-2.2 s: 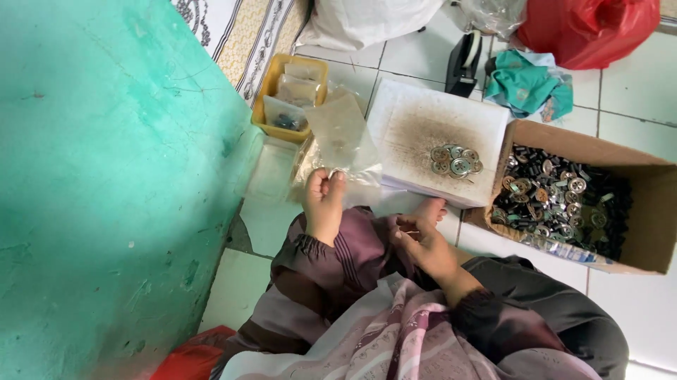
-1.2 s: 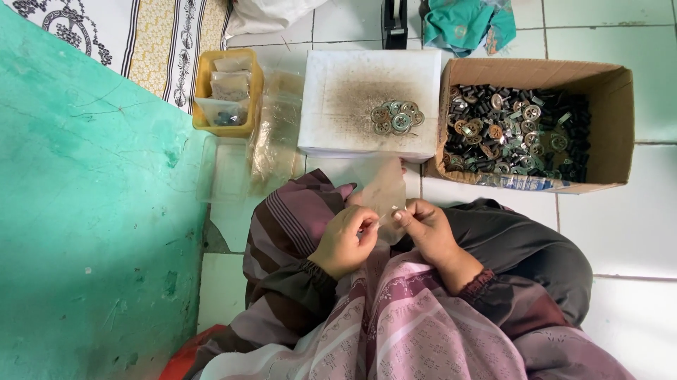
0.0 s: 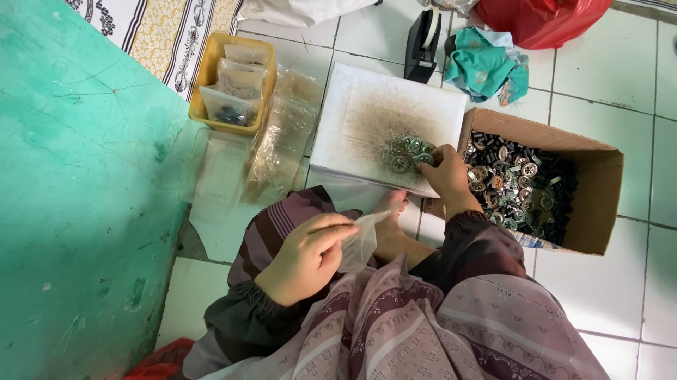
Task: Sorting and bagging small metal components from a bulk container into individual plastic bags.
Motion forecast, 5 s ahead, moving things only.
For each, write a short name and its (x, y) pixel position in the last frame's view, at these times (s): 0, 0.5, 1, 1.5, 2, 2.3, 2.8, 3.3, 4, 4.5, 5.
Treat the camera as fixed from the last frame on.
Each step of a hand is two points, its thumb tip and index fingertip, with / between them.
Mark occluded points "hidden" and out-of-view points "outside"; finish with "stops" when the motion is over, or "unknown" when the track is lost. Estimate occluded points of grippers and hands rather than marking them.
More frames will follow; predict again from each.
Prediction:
clear plastic bag: (360, 239) (395, 223) (391, 222) (366, 195) (370, 200) (383, 216) (373, 210) (358, 207) (377, 211) (377, 208) (376, 203)
round spoked metal piece: (430, 153) (430, 153) (430, 153) (429, 148) (424, 150) (395, 207) hidden hidden hidden hidden hidden
round spoked metal piece: (420, 163) (420, 163) (420, 163) (420, 163) (420, 163) (420, 163) (420, 163) (420, 163) (420, 163) (420, 163) (437, 156)
left hand: (337, 236)/(357, 227) (375, 222)/(393, 213) (374, 213)/(388, 207) (349, 199)/(369, 194) (354, 199)/(373, 187) (369, 207)/(383, 190) (356, 208)/(371, 188) (346, 211)/(359, 191) (359, 208)/(371, 189) (360, 211)/(376, 190) (358, 205)/(374, 184)
right hand: (420, 166)/(433, 158) (399, 239)/(396, 238) (439, 185)/(445, 179) (430, 152)/(424, 138) (429, 158)/(434, 148) (396, 207)/(412, 207) (430, 171)/(436, 163) (406, 171)/(418, 157) (391, 203)/(395, 194) (424, 169)/(433, 153) (435, 164)/(443, 157)

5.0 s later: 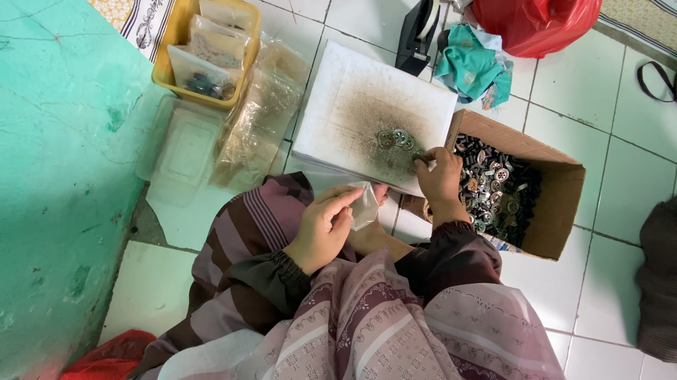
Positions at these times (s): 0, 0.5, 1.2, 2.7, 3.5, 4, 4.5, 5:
clear plastic bag: (363, 207) (366, 206) (352, 202) (356, 204) (357, 217) (353, 234) (388, 267) (400, 275)
round spoked metal piece: (421, 157) (363, 212) hidden hidden hidden hidden hidden hidden
round spoked metal piece: (385, 138) (385, 138) (385, 138) (416, 151) (395, 193) hidden hidden hidden
left hand: (344, 207)/(363, 187) (349, 206)/(364, 186) (336, 206)/(352, 183) (339, 208)/(354, 187) (341, 218)/(356, 196) (342, 249)/(363, 234) (381, 292)/(387, 283) (383, 276)/(386, 278)
right hand: (416, 165)/(425, 158) (369, 206)/(378, 202) (399, 143)/(416, 140) (409, 155)/(418, 147) (394, 199)/(412, 181) (363, 250)/(361, 243) (389, 284)/(403, 281) (395, 310)/(407, 306)

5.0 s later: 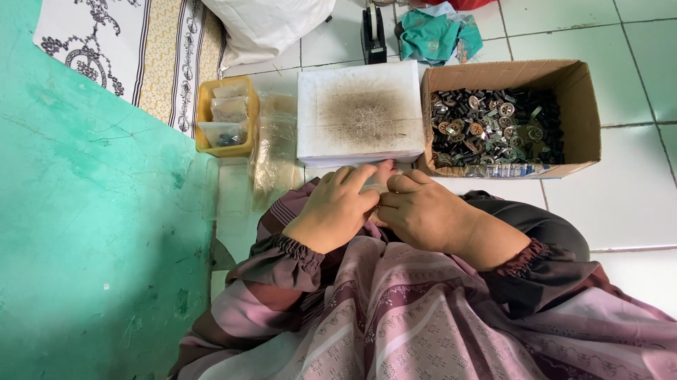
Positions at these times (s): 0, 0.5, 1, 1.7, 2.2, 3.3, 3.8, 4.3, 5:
clear plastic bag: (376, 190) (389, 184) (383, 98) (380, 127) (381, 126) (384, 132) (384, 130) (386, 126) (384, 117)
left hand: (366, 199)/(368, 199) (373, 201)/(359, 198) (364, 84)/(362, 87) (373, 176)/(378, 175) (377, 144)/(378, 142) (378, 150)/(376, 144) (373, 163)/(374, 156) (374, 156)/(372, 153) (371, 132)/(375, 120)
right hand: (376, 216)/(390, 213) (406, 177)/(413, 184) (402, 78)/(409, 87) (404, 184)/(400, 160) (395, 160)/(393, 140) (413, 154)/(404, 140) (408, 158)/(398, 151) (398, 156)/(401, 153) (397, 140)/(411, 133)

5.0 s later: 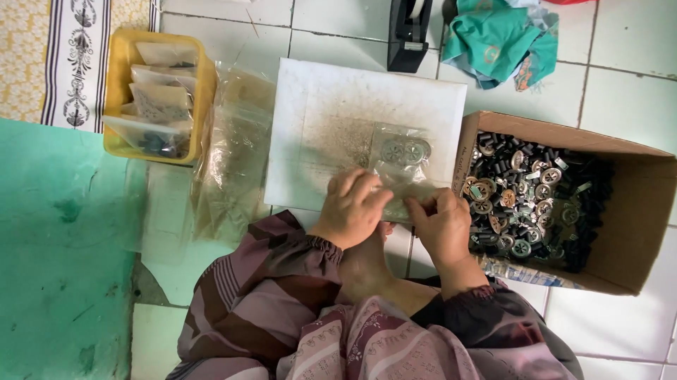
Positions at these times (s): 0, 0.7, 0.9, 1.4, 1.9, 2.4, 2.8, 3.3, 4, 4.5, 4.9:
left hand: (378, 198)/(389, 189) (390, 211)/(384, 199) (387, 213)/(381, 202) (388, 207)/(386, 204) (379, 197)/(385, 198) (384, 205)/(381, 198) (388, 190)/(385, 191) (380, 200)/(382, 196) (380, 190)/(382, 193) (382, 199)/(391, 195) (384, 201)/(398, 194)
right hand: (408, 203)/(430, 202) (410, 195)/(423, 174) (414, 197)/(428, 178) (413, 208)/(416, 200) (412, 201)/(418, 195) (401, 211)/(415, 197) (418, 194)/(417, 192) (416, 206)/(410, 200) (413, 195)/(418, 189) (415, 193)/(417, 187) (417, 195)/(422, 187)

